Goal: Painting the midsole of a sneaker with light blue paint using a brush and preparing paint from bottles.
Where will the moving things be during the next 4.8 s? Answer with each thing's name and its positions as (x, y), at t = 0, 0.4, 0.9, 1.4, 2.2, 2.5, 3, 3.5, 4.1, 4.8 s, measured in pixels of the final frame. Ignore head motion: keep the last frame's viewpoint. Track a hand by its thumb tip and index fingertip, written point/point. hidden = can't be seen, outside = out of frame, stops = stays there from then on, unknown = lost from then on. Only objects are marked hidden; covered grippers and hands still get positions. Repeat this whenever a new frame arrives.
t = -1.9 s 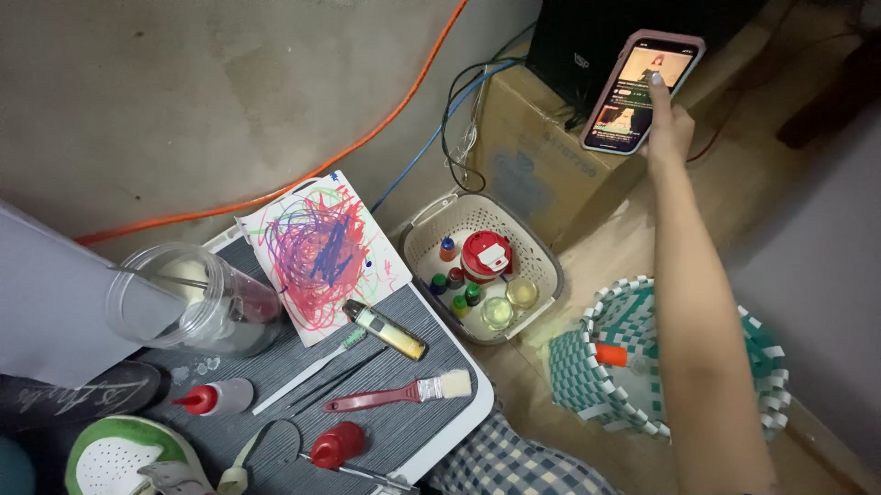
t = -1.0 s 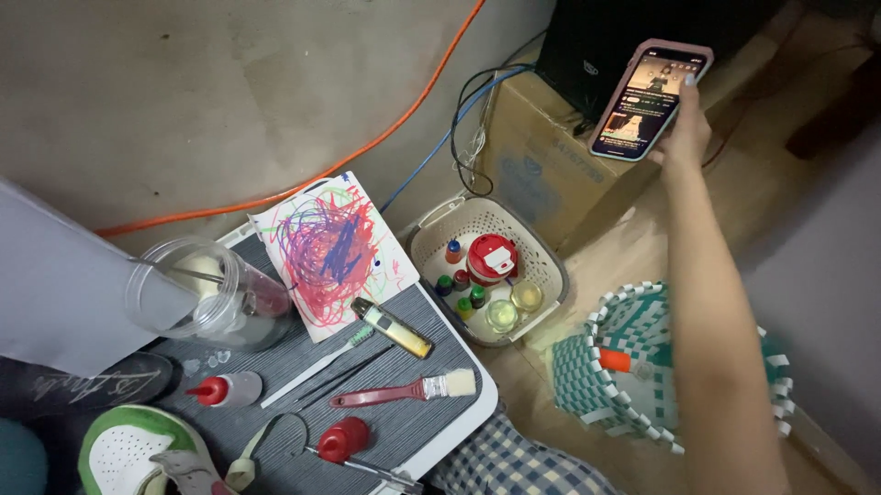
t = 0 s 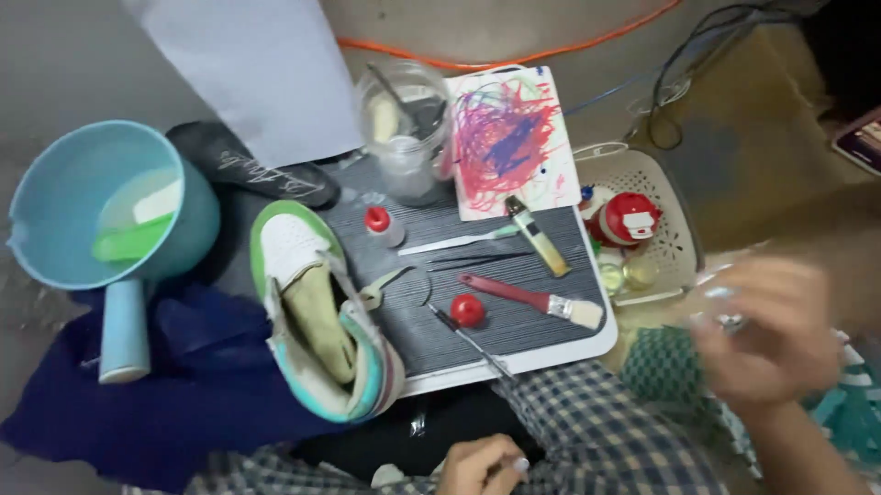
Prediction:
small white paint bottle: (385, 230) (385, 230) (381, 232) (374, 236) (428, 219) (448, 227) (481, 196) (478, 173) (486, 165) (495, 136)
red nozzle bottle cap: (376, 217) (376, 217) (379, 217) (385, 216) (461, 167) (487, 191) (509, 173) (509, 147) (534, 130) (584, 137)
thin black paintbrush: hidden hidden hidden hidden (346, 170) (349, 161) (441, 124) (458, 99) (481, 96) (517, 84)
left hand: (508, 462)/(507, 475) (442, 485)/outside outside (330, 410)/(244, 422) (437, 265)/(351, 272) (455, 266)/(376, 251) (478, 228)/(425, 203) (479, 196)/(448, 169) (483, 183)/(461, 162) (490, 141)/(482, 131)
right hand: (702, 304)/(723, 295) (391, 278)/(375, 238) (369, 216)/(370, 197) (374, 216)/(389, 215) (453, 203)/(453, 185) (481, 212)/(462, 189) (534, 157)/(529, 170) (522, 125)/(544, 139) (562, 116)/(555, 118) (607, 120)/(591, 129)

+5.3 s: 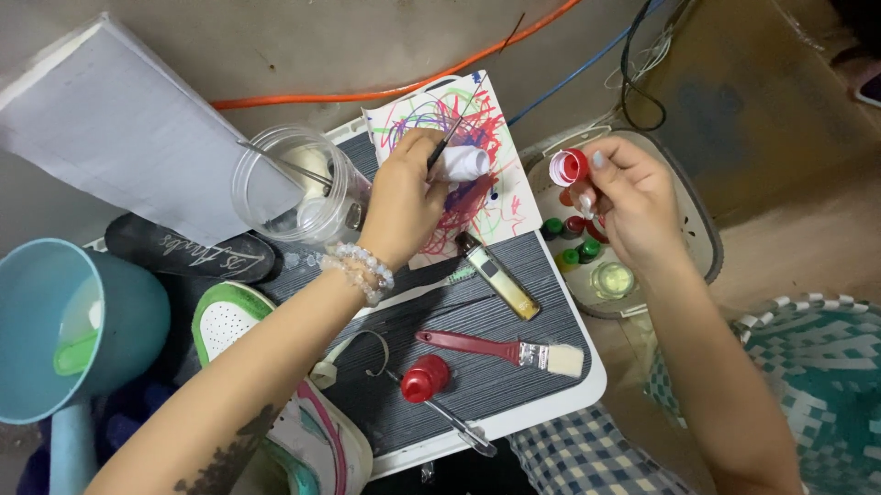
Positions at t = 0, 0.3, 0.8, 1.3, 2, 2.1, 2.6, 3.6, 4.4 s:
small white paint bottle: (460, 164) (463, 163) (462, 162) (463, 162) (464, 161) (464, 160) (467, 157) (465, 159) (462, 231)
red nozzle bottle cap: (570, 166) (572, 164) (574, 161) (573, 160) (579, 155) (581, 155) (581, 153) (528, 154) (499, 215)
thin black paintbrush: (463, 117) (466, 115) (467, 115) (468, 115) (467, 109) (467, 107) (437, 111) (421, 111) (451, 169)
left hand: (444, 177)/(438, 175) (446, 177)/(441, 171) (445, 177)/(446, 158) (445, 176)/(447, 154) (449, 177)/(437, 175) (450, 177)/(438, 176) (462, 184)/(442, 177) (468, 186)/(425, 192) (457, 260)/(419, 251)
right hand: (596, 152)/(582, 160) (600, 148)/(584, 157) (603, 146)/(582, 155) (603, 147)/(582, 155) (611, 143)/(587, 150) (611, 144)/(587, 150) (610, 143)/(589, 149) (558, 143)/(549, 150) (521, 186)/(527, 196)

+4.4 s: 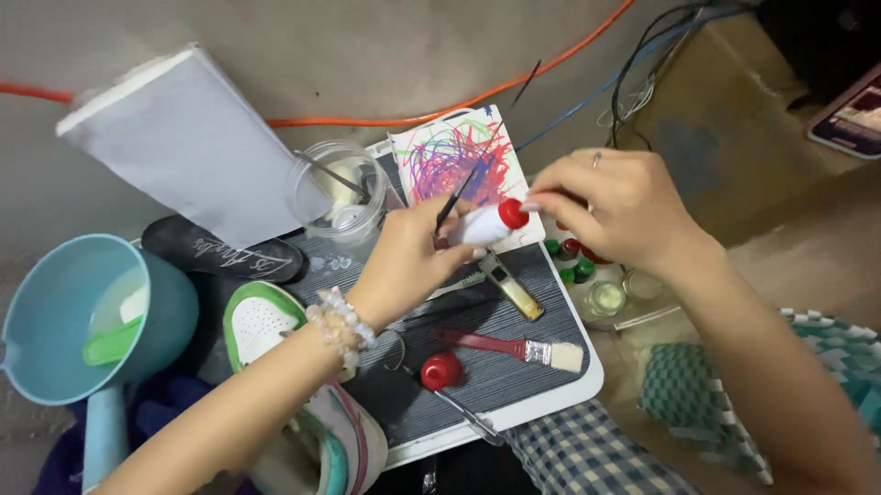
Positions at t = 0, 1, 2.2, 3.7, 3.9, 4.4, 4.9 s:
small white paint bottle: (480, 227) outside outside outside outside outside outside
red nozzle bottle cap: (513, 213) outside hidden outside outside outside outside
thin black paintbrush: (472, 175) outside outside outside outside outside outside
left hand: (473, 255)/(442, 244) outside outside outside outside outside outside
right hand: (533, 189)/(538, 197) outside outside outside outside outside outside

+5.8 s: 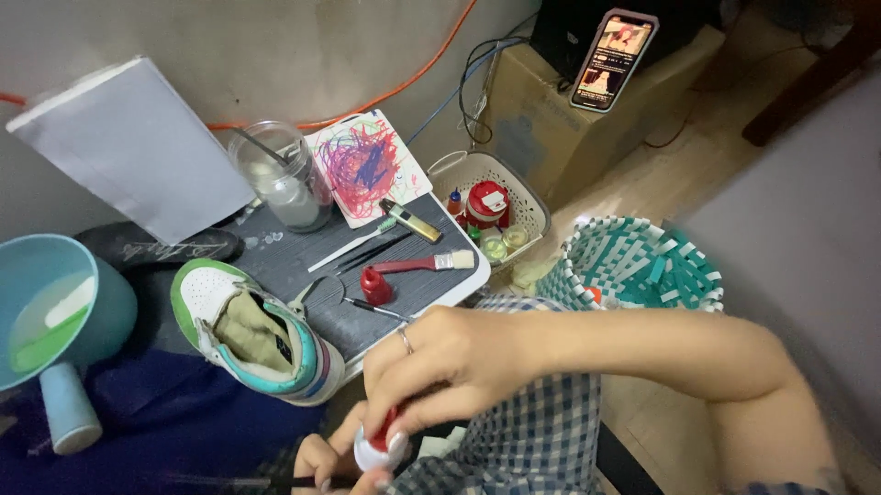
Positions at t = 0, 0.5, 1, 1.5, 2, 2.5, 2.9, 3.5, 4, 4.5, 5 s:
small white paint bottle: (377, 450) (361, 453) (349, 455) (315, 253) (303, 237) stops
red nozzle bottle cap: (384, 430) (381, 438) (379, 446) (318, 214) (295, 224) stops
thin black paintbrush: (275, 483) (282, 482) (289, 481) (295, 481) (341, 437) (353, 373) (364, 331) (412, 140) (410, 149) stops
right hand: (398, 436)/(383, 433) (410, 470)/(408, 472) (375, 440)/(364, 441) (321, 219)/(318, 217) (297, 216)/(292, 215) (368, 349)/(323, 337) (359, 345)/(338, 336) (420, 133)/(428, 143) (415, 145)/(418, 152) stops

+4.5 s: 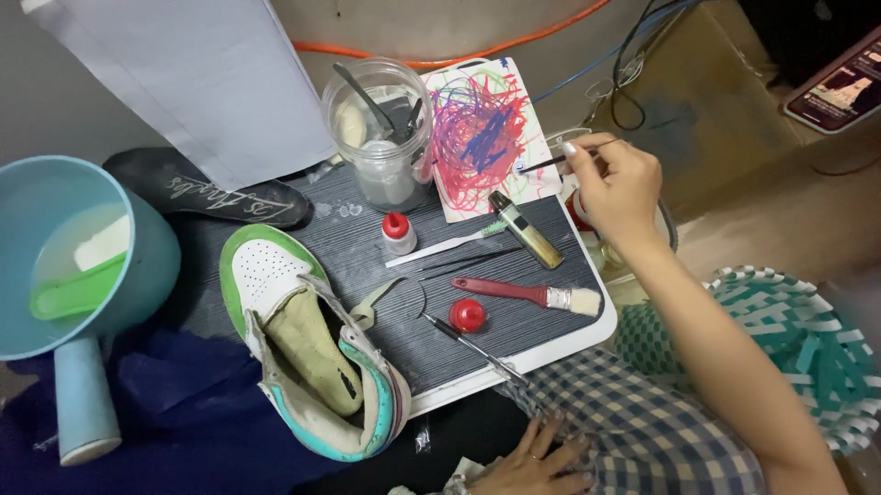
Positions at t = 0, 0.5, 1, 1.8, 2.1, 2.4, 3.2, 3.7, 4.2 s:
left hand: (569, 493)/(589, 475) outside/(591, 473) (566, 489)/(590, 470) (568, 487)/(593, 467) (569, 482)/(594, 465) (569, 482)/(594, 461) (575, 471)/(585, 432) (573, 466)/(585, 433) (573, 464)/(583, 430)
right hand: (575, 149)/(573, 152) (576, 150)/(575, 150) (583, 149)/(578, 148) (589, 151)/(583, 150) stops

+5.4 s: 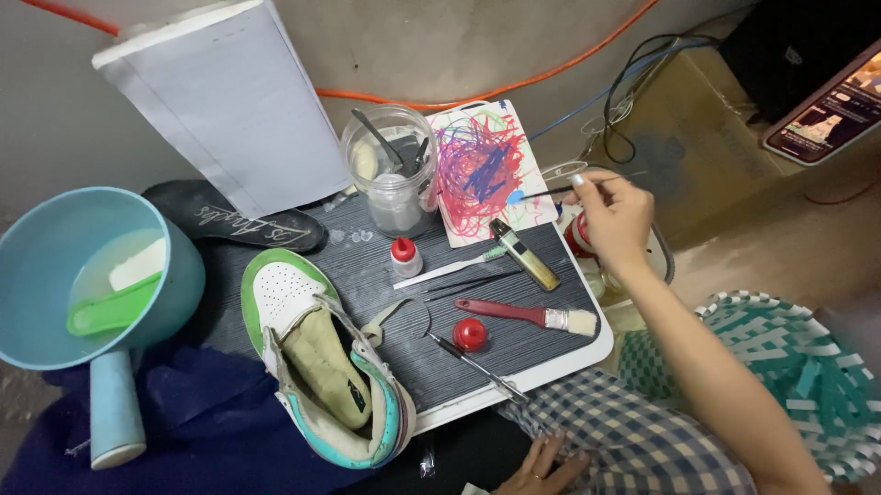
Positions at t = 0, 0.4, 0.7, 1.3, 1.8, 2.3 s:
right hand: (581, 182)/(575, 181) (576, 184)/(570, 182) (581, 183)/(574, 182) (574, 187)/(567, 187) (573, 186)/(567, 184) (574, 189)/(571, 198)

